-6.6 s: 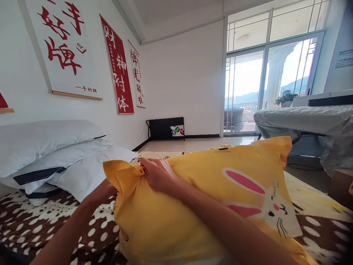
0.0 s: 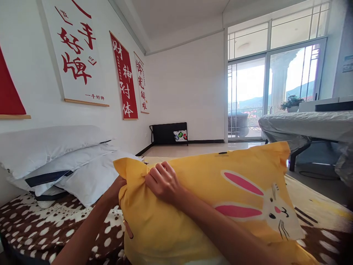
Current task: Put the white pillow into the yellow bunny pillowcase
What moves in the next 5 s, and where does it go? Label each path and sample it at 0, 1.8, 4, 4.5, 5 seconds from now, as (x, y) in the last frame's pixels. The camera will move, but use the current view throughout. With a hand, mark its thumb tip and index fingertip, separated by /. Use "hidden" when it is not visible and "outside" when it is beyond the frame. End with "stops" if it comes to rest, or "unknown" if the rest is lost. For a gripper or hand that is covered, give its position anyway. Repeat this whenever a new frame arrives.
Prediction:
yellow bunny pillowcase: (212, 205) (212, 204) (221, 173) (200, 198) (206, 200)
white pillow: hidden (194, 259) (187, 222) (184, 240) (185, 245)
left hand: (139, 183)/(134, 182) (137, 172)/(135, 174) (126, 138)/(125, 138) (122, 156)/(120, 159) (127, 165)/(134, 152)
right hand: (150, 173)/(153, 184) (158, 160)/(160, 166) unknown

